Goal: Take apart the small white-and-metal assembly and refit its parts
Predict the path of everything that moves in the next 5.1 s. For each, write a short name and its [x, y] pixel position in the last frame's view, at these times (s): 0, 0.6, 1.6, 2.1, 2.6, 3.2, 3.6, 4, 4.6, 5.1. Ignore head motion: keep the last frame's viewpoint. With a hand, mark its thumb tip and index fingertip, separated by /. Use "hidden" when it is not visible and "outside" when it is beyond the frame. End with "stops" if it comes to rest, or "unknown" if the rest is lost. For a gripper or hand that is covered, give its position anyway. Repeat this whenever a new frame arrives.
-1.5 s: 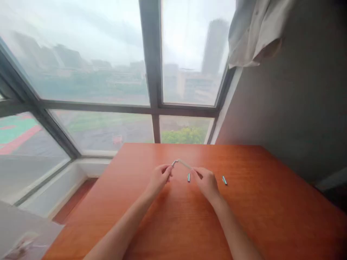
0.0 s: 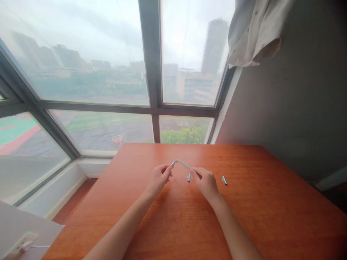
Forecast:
left hand: [172, 167]/[174, 171] [173, 166]/[175, 170] [177, 170]/[180, 167] [175, 167]/[179, 167] [176, 168]/[180, 168] [176, 168]/[181, 169] [176, 167]/[180, 168] [174, 167]/[179, 167] [175, 168]/[181, 170] [176, 169]/[181, 170]

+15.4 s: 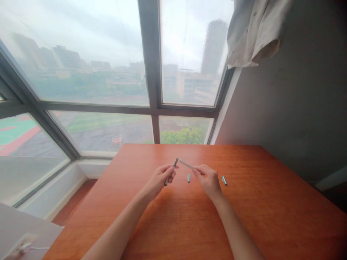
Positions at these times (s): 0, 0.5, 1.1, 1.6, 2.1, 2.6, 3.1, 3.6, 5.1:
left hand: [175, 167]/[180, 168] [175, 168]/[180, 168] [175, 168]/[179, 167] [175, 168]/[179, 166] [176, 170]/[178, 165] [175, 169]/[175, 164] [173, 167]/[173, 162] [174, 169]/[176, 167] [174, 168]/[178, 166]
right hand: [194, 170]/[192, 169] [194, 170]/[192, 169] [194, 169]/[190, 172] [193, 169]/[189, 171] [193, 169]/[187, 173] [194, 168]/[187, 173] [193, 169]/[188, 175] [195, 169]/[190, 171] [194, 170]/[189, 170]

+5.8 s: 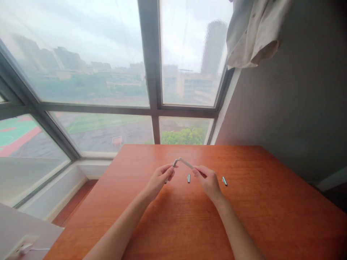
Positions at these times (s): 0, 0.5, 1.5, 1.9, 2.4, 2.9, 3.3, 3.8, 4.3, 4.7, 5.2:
white toothbrush: [195, 170] [196, 169] [196, 169] [205, 168] [215, 178] [216, 180] stops
razor blade cartridge: [189, 178] [189, 178] [189, 178] [189, 178] [189, 178] [189, 178] [189, 178] [189, 178] [190, 179] [191, 180] [190, 171]
left hand: [173, 167]/[178, 167] [173, 167]/[177, 166] [173, 167]/[177, 166] [173, 168]/[177, 166] [174, 168]/[177, 167] [173, 168]/[177, 166] [173, 168]/[177, 167] [173, 167]/[177, 166] [176, 170]/[178, 169] [176, 171]/[179, 170] [180, 175]/[182, 172]
right hand: [195, 170]/[191, 170] [195, 169]/[192, 170] [197, 168]/[193, 168] [206, 166]/[203, 173] [214, 176]/[214, 178] [215, 173]/[214, 173] [214, 175]/[214, 176] [203, 173]/[202, 168] [191, 183]/[190, 181] [194, 185]/[193, 185] [190, 176]/[188, 169]

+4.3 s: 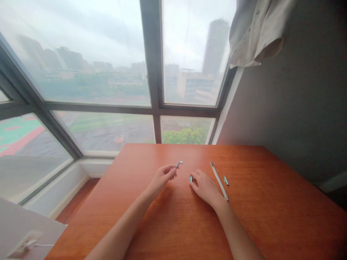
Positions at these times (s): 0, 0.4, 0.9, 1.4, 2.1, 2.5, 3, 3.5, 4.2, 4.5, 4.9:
metal razor handle: [175, 170] [175, 171] [178, 171] [182, 172] [182, 173] [182, 173] [181, 173] [181, 171] [182, 174] stops
razor blade cartridge: [191, 178] [193, 180] [192, 171] stops
left hand: [177, 169]/[180, 168] [177, 170]/[181, 169] [181, 174]/[183, 172] [184, 177]/[186, 175] [184, 177]/[187, 176] [184, 178]/[187, 177] [184, 177]/[187, 175] [183, 175]/[186, 172] [184, 176]/[187, 175] stops
right hand: [193, 182]/[191, 180] [196, 185]/[194, 184] [192, 176]/[189, 168] [196, 175]/[193, 165] [195, 177]/[193, 166] stops

